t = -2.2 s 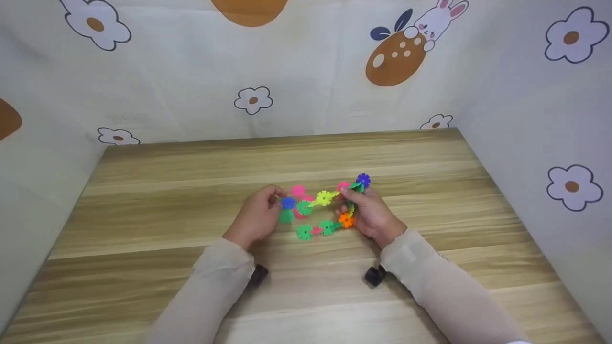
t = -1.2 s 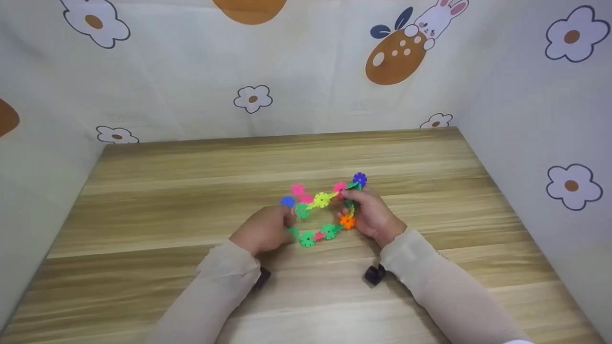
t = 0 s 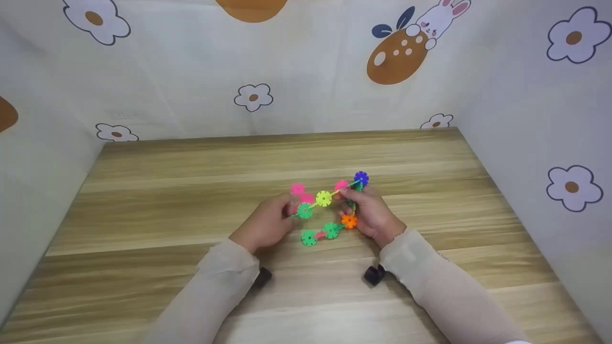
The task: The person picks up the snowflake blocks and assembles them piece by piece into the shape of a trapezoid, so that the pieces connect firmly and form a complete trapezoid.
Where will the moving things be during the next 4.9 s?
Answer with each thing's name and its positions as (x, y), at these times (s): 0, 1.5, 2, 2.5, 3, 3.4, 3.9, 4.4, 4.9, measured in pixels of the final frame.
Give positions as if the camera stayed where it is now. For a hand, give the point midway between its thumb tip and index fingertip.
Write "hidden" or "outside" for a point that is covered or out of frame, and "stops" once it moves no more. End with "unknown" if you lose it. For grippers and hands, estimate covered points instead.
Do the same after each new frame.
light blue snowflake block: hidden hidden (286, 204) (285, 215) (286, 227) (285, 228) (287, 219) (286, 215) (286, 213)
left hand: (291, 220) (304, 216) (295, 206) (282, 214) (281, 231) (280, 231) (282, 216) (282, 212) (283, 211)

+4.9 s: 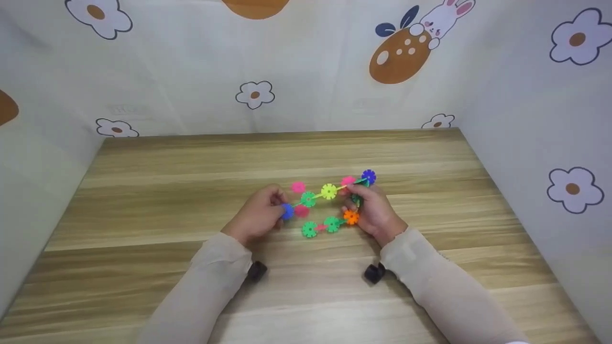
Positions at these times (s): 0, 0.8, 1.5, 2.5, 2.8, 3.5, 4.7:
green snowflake block: (297, 205) (299, 206) (300, 203) (303, 197) (302, 197) (299, 193) (297, 197)
light blue snowflake block: (287, 211) (289, 212) (289, 207) (294, 201) (292, 200) (289, 194) (287, 200)
pink snowflake block: (302, 210) (302, 210) (302, 210) (293, 231) (291, 231) (290, 207) (292, 208)
left hand: (283, 209) (284, 210) (285, 204) (289, 233) (285, 232) (284, 209) (288, 210)
right hand: (341, 191) (341, 192) (343, 190) (347, 187) (347, 186) (346, 186) (367, 170)

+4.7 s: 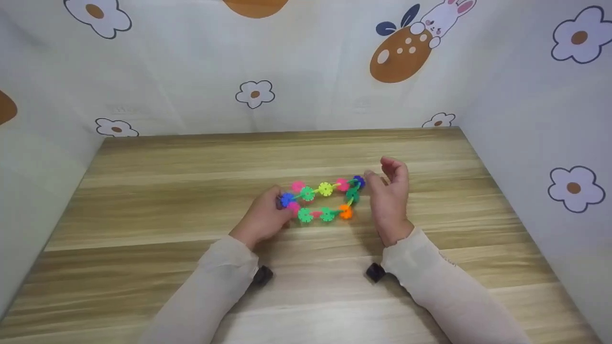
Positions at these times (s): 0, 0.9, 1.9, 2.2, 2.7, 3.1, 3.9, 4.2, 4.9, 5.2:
multicolored snowflake block assembly: (325, 189) (337, 192) (336, 197) (337, 196) (336, 195) (338, 198) (337, 199) (336, 198) (330, 192) (328, 190)
green snowflake block: (297, 197) (313, 205) (316, 213) (316, 214) (316, 214) (320, 217) (318, 216) (318, 215) (308, 202) (307, 203)
light blue snowflake block: (287, 200) (307, 209) (310, 218) (311, 221) (311, 221) (313, 223) (313, 222) (313, 222) (301, 208) (300, 208)
pink snowflake block: (293, 207) (316, 219) (322, 219) (322, 220) (320, 221) (324, 223) (323, 222) (323, 221) (312, 209) (311, 210)
pink snowflake block: (307, 198) (307, 198) (307, 198) (307, 198) (307, 198) (307, 198) (306, 196) (307, 195) (325, 203) (326, 207)
left hand: (288, 210) (310, 218) (304, 223) (305, 226) (305, 226) (307, 227) (305, 225) (304, 225) (297, 213) (295, 213)
right hand: (367, 170) (314, 227) (319, 227) (317, 228) (316, 222) (316, 194) (305, 199) (307, 196) (324, 201) (326, 206)

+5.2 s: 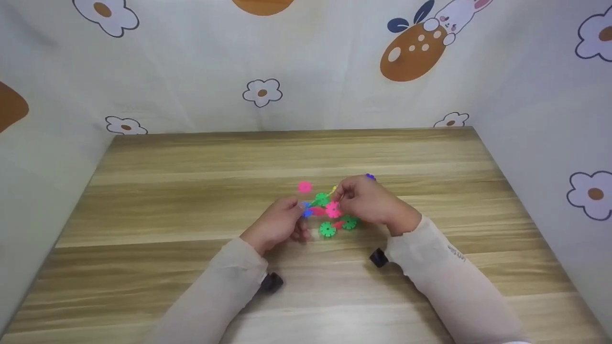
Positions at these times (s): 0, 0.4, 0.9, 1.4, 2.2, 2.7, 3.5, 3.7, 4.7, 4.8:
pink snowflake block: (333, 209) (330, 216) (331, 217) (328, 215) (324, 213) (329, 221) stops
pink snowflake block: (304, 187) (304, 187) (304, 187) (304, 187) (304, 187) (304, 187) (300, 208) (299, 212) (321, 215) (323, 215)
left hand: (301, 214) (303, 215) (306, 217) (302, 213) (298, 213) (304, 192) (296, 210) (293, 213) (313, 215) (314, 216)

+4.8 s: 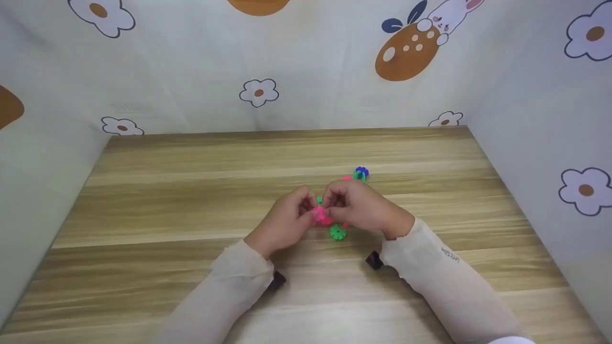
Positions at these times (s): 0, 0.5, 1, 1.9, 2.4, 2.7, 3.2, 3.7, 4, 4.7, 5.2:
multicolored snowflake block assembly: (333, 192) (333, 192) (332, 193) (330, 192) (330, 192) (327, 192) (321, 187) (316, 186) (314, 186) (309, 185) (308, 185)
green snowflake block: (311, 210) (311, 210) (309, 209) (308, 210) (306, 207) (302, 204) (296, 203) (297, 207) stops
light blue snowflake block: (303, 216) (303, 216) (301, 215) (301, 215) (297, 212) (294, 208) (287, 207) (289, 211) (290, 213) (291, 215) (293, 217)
pink snowflake block: (315, 216) (315, 216) (312, 216) (312, 214) (310, 213) (305, 212) (299, 210) (301, 214) stops
pink snowflake block: (326, 221) (326, 221) (323, 218) (323, 216) (320, 215) (317, 215) stops
pink snowflake block: (319, 213) (333, 208) (335, 213) (333, 215) (331, 215) (327, 217) (322, 215) (324, 217) (323, 216) stops
left hand: (311, 214) (304, 212) (300, 217) (298, 217) (297, 216) (294, 214) (289, 212) (292, 216) (294, 217) (295, 222) (296, 223)
right hand: (321, 214) (334, 213) (338, 219) (332, 224) (328, 225) (333, 220) (336, 226) (338, 214) (338, 212) (335, 205) (333, 203)

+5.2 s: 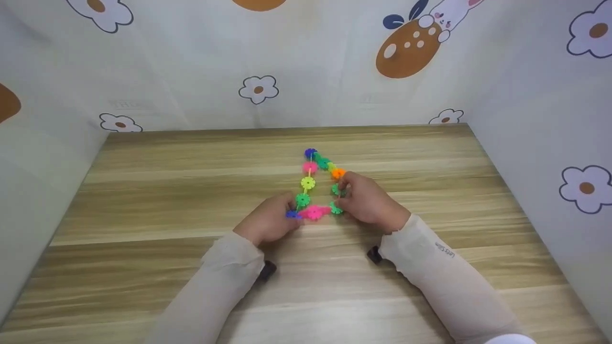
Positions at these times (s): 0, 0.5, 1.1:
multicolored snowflake block assembly: (308, 183) (302, 189) (298, 193)
green snowflake block: (297, 207) (301, 216) (305, 222)
light blue snowflake block: (293, 215) (300, 225) (305, 230)
pink snowflake block: (304, 214) (309, 220) (313, 224)
left hand: (296, 220) (298, 233) (302, 239)

